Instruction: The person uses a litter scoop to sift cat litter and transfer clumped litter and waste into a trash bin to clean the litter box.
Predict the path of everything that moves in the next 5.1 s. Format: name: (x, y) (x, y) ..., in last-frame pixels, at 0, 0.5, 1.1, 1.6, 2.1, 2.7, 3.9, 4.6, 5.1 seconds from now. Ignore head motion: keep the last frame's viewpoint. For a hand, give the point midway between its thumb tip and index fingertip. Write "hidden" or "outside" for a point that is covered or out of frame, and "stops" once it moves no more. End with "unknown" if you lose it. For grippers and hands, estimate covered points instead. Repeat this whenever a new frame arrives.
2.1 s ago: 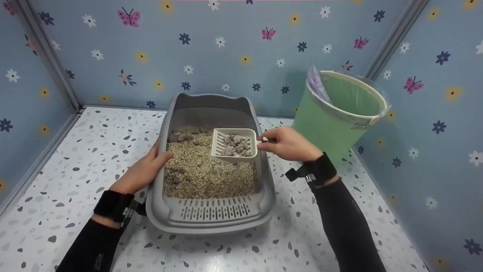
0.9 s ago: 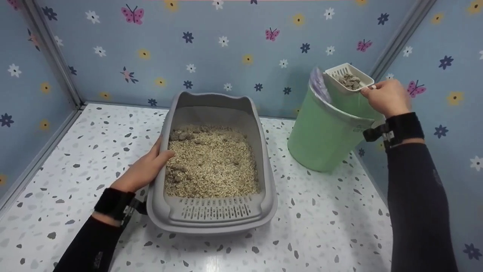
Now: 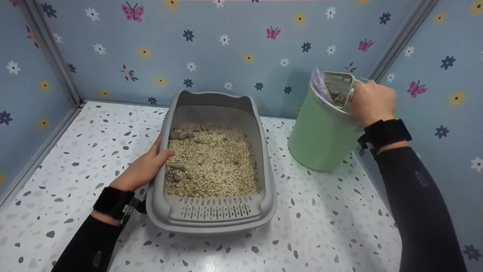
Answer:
white slotted litter scoop: (340, 89) (340, 82) (298, 85) (241, 123) (241, 138) (242, 144) (230, 131) (199, 134) (195, 134)
right hand: (354, 99) (361, 85) (312, 92) (258, 120) (244, 119) (237, 123) (235, 114) (209, 130) (205, 132)

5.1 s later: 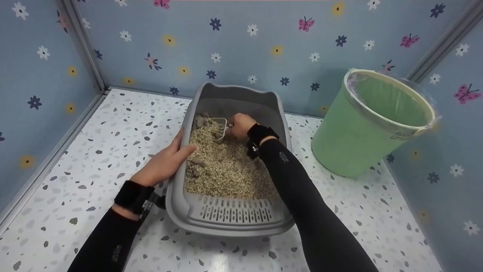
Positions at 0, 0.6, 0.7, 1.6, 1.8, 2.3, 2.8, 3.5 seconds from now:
white slotted litter scoop: (216, 128) (211, 135) (209, 136) (209, 135) (209, 133) (215, 124) (215, 125) (228, 120)
right hand: (227, 127) (224, 134) (221, 134) (221, 136) (221, 135) (227, 132) (226, 134) (235, 135)

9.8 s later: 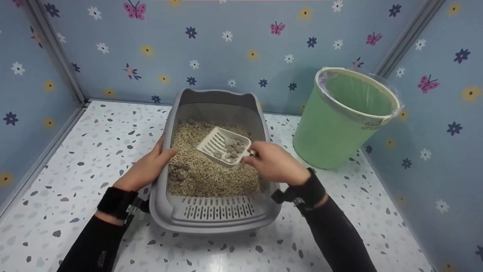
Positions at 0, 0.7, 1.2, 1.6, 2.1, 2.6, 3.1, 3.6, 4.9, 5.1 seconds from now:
white slotted litter scoop: hidden (231, 148) (228, 148) (230, 144) (243, 125) (279, 104) (328, 84) (356, 88) (353, 83) (350, 82)

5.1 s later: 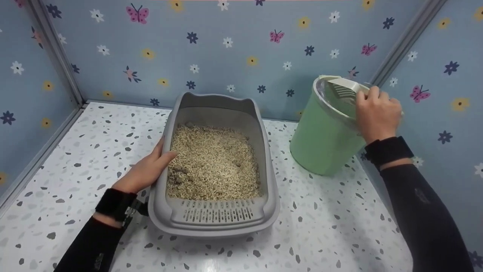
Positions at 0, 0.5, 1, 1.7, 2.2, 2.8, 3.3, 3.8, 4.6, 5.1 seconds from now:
white slotted litter scoop: (346, 90) (327, 78) (231, 112) (208, 119) (190, 140) (182, 144) (192, 143) (203, 122) (196, 160) (217, 130)
right hand: (358, 96) (344, 88) (248, 114) (216, 115) (192, 120) (194, 139) (212, 140) (213, 117) (212, 153) (230, 122)

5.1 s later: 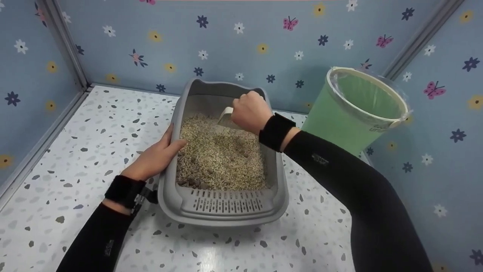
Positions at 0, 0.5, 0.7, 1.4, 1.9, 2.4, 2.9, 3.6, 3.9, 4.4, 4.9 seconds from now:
white slotted litter scoop: (226, 119) (227, 122) (239, 130) (246, 150) (254, 152) (253, 151) (250, 153) (233, 158) (218, 160) (209, 160) (206, 160)
right hand: (240, 112) (237, 109) (242, 114) (247, 127) (254, 130) (257, 130) (258, 137) (242, 149) (230, 152) (220, 154) (215, 155)

